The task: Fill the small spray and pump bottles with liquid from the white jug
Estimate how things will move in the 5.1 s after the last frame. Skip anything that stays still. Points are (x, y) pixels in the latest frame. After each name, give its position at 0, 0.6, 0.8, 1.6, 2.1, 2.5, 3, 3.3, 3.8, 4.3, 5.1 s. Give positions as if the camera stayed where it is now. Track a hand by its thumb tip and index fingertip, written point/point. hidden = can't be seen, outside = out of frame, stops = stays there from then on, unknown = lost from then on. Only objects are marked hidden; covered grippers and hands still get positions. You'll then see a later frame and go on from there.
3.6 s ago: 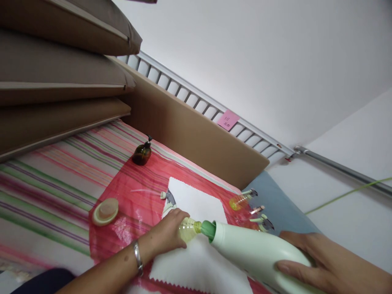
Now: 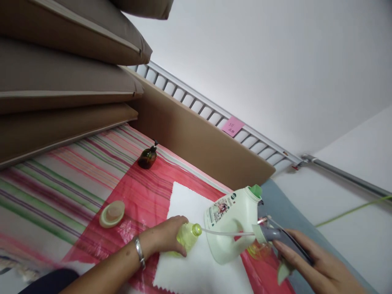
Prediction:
clear yellow spray bottle: (186, 237) (188, 236) (188, 235) (189, 235) (189, 236) (190, 230) (192, 230) (192, 230) (192, 234) stops
grey and pale green spray trigger head: (279, 239) (210, 222) (209, 223) (208, 224) (208, 223) (205, 222) (206, 227) (208, 229) (208, 227) (207, 226) (206, 223)
left hand: (188, 262)/(189, 227) (190, 260)/(189, 223) (190, 261)/(191, 225) (191, 259)/(190, 223) (192, 260)/(192, 224) (204, 240)/(201, 220) (203, 238)/(200, 224) (202, 235)/(203, 224) (199, 244)/(201, 225) (197, 248)/(202, 225) (199, 249)/(202, 221)
right hand: (278, 243)/(272, 236) (211, 225)/(210, 223) (211, 228)/(208, 225) (208, 229)/(211, 233) (204, 223)/(210, 230) (203, 223)/(205, 228) (203, 215)/(207, 229) (209, 230)/(203, 217) (202, 229)/(200, 218) stops

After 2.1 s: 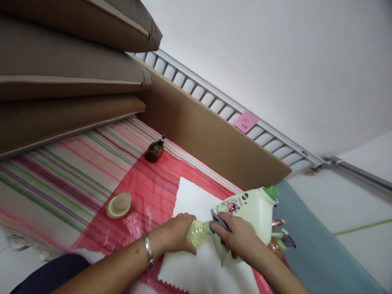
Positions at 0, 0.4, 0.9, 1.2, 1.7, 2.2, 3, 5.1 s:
clear yellow spray bottle: (196, 234) (198, 229) (199, 229) (199, 229) (199, 233) (199, 231) (198, 234) (188, 235)
left hand: (198, 258)/(199, 222) (213, 241)/(209, 220) (211, 238)/(208, 223) (211, 235)/(212, 223) (206, 243)/(210, 224) (205, 248)/(210, 224) (207, 249)/(211, 220) (207, 213)/(208, 222)
right hand: (213, 222)/(220, 231) (212, 222)/(214, 228) (213, 215)/(217, 229) (219, 230)/(212, 216) (210, 228)/(209, 216) (212, 228)/(209, 214) (210, 226)/(210, 216) (203, 233)/(206, 217)

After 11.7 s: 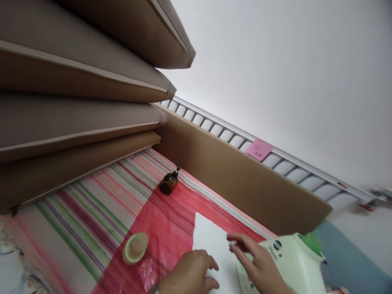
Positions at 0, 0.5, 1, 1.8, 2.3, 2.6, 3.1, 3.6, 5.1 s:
dark green round pump bottle: (168, 184) (165, 183) (184, 197) outside (231, 289) outside outside outside outside
black pump head: (176, 171) (175, 171) (198, 183) (264, 279) (255, 279) (269, 293) (270, 293) outside (300, 290)
right hand: (220, 232)/(217, 226) (174, 169)/(179, 168) (196, 182)/(198, 188) (247, 281)/(247, 272) (239, 280)/(237, 268) outside/(255, 277) outside/(259, 283) outside/(262, 274) (288, 293)/(285, 277)

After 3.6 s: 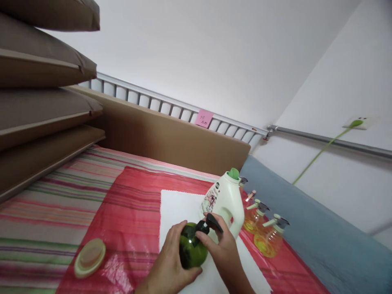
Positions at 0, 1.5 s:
dark green round pump bottle: (192, 246) (186, 252)
black pump head: (209, 224) (224, 210)
left hand: (191, 265)/(186, 222) (192, 273)/(189, 236)
right hand: (199, 232)/(205, 213) (218, 216)/(219, 206)

